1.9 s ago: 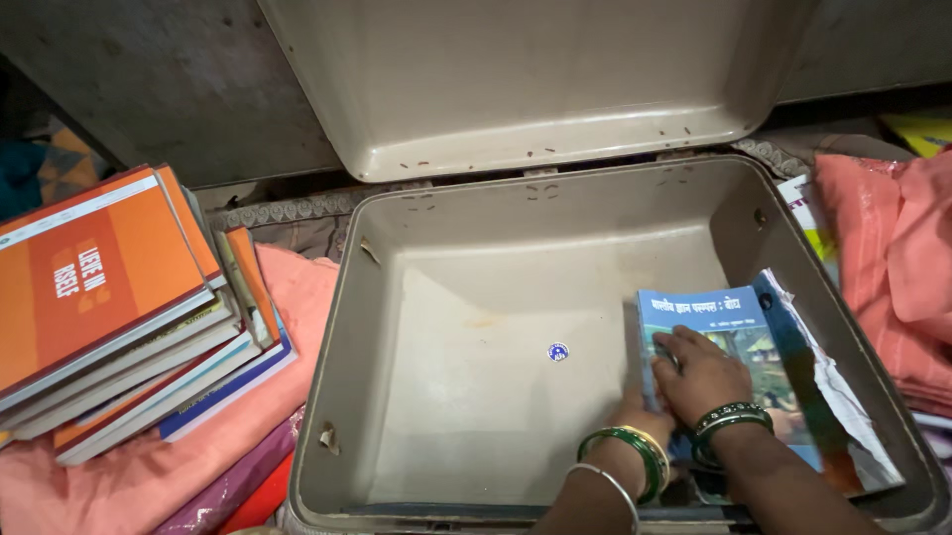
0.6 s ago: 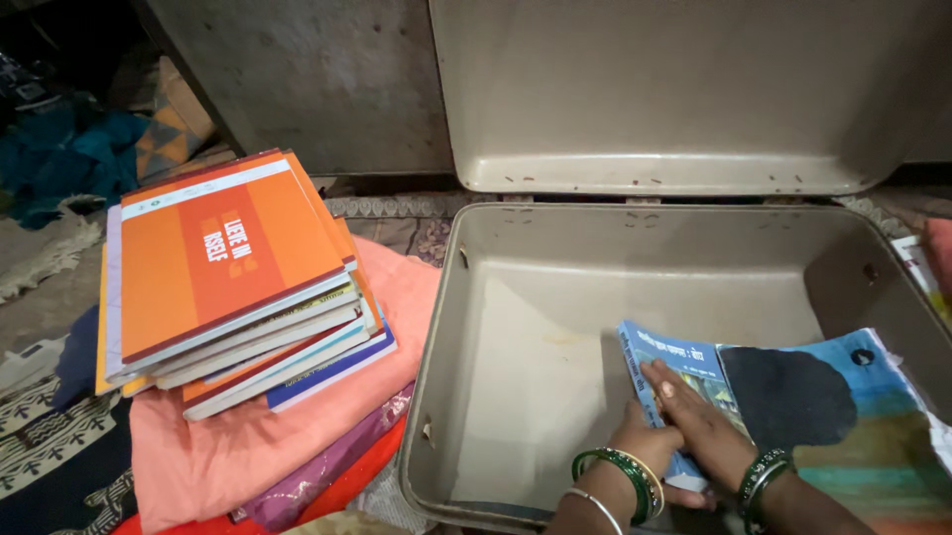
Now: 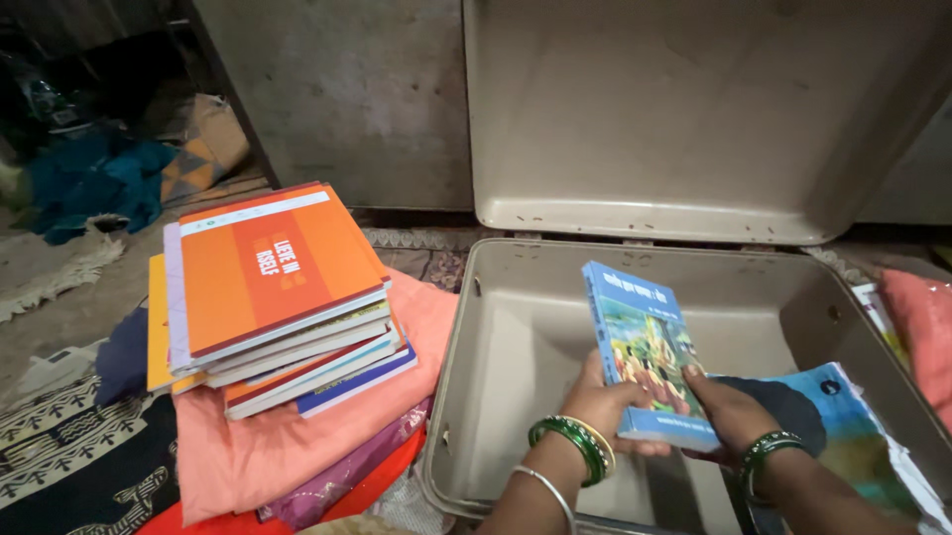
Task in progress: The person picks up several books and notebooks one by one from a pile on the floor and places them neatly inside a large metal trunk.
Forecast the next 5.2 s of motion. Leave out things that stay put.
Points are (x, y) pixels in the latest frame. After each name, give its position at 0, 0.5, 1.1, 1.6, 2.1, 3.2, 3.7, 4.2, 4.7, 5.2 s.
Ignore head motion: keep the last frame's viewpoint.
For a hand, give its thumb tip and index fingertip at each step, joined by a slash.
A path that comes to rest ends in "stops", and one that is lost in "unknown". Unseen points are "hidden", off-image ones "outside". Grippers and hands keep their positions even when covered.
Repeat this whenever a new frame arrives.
blue illustrated Hindi book: (649, 358) (593, 300) (505, 308) (507, 317) (497, 337) (285, 207) (248, 273) (250, 264) (236, 259) (240, 255)
left hand: (643, 399)/(628, 345) (541, 357)/(522, 297) (411, 277)/(388, 292) (411, 243)/(341, 206) (451, 195)/(398, 114) (154, 248)/(189, 279) (144, 299)/(159, 318) (166, 306)/(136, 285) (179, 297)/(165, 278) (183, 295)/(169, 278)
right hand: (688, 368)/(675, 394) (608, 337)/(617, 336) (517, 352)/(535, 330) (486, 351)/(503, 315) (478, 370)/(483, 327) (256, 277)/(283, 254) (246, 307)/(287, 263) (266, 308)/(282, 257) (239, 339)/(213, 291) (247, 335)/(218, 296)

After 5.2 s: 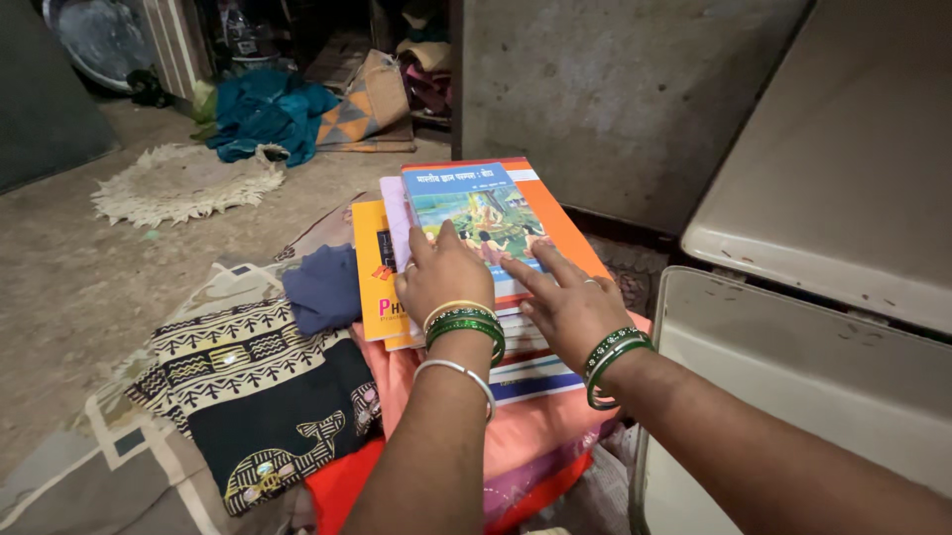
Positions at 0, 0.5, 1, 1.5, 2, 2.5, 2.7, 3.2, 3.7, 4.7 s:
left hand: (463, 248)/(446, 226) (621, 309)/(610, 260) (841, 367)/(834, 309) outside outside outside outside outside outside outside
right hand: (526, 310)/(508, 261) (636, 347)/(636, 282) (822, 377)/(834, 319) outside outside outside outside outside outside outside

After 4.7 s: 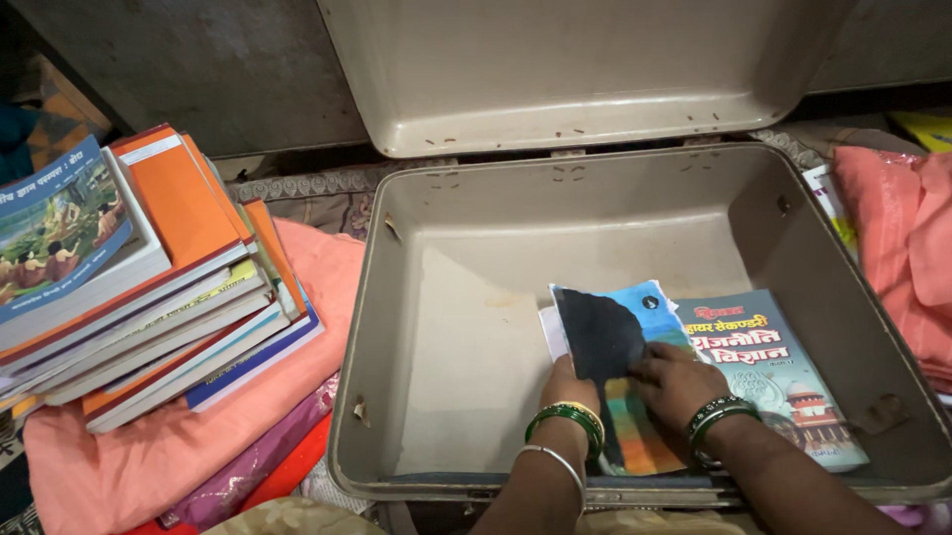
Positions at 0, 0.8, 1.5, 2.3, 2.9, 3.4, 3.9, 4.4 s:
notebook with colorful painted cover: (631, 377) (614, 378) (608, 363) (614, 340) (614, 296) (620, 250) (490, 208) (271, 206)
left hand: (583, 384)/(579, 362) (567, 382)/(547, 371) (591, 368)/(532, 337) (549, 354)/(542, 347) (575, 334)/(553, 311) (554, 322)/(534, 264) (449, 311)/(426, 234) (310, 308)/(287, 229)
right hand: (643, 383)/(633, 366) (663, 374)/(684, 359) (657, 360)/(668, 335) (667, 349)/(665, 342) (685, 347)/(687, 310) (698, 313)/(708, 258) (635, 273)/(641, 200) (491, 266)/(517, 204)

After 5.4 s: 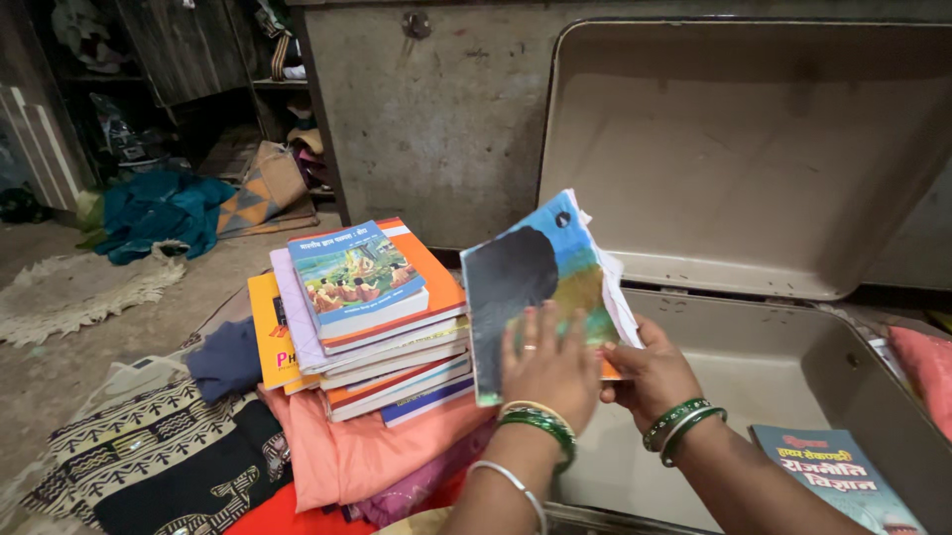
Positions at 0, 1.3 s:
notebook with colorful painted cover: (544, 300) (369, 280)
left hand: (592, 350)/(569, 307) (319, 296)/(303, 280)
right hand: (608, 346)/(607, 316) (437, 341)/(442, 290)

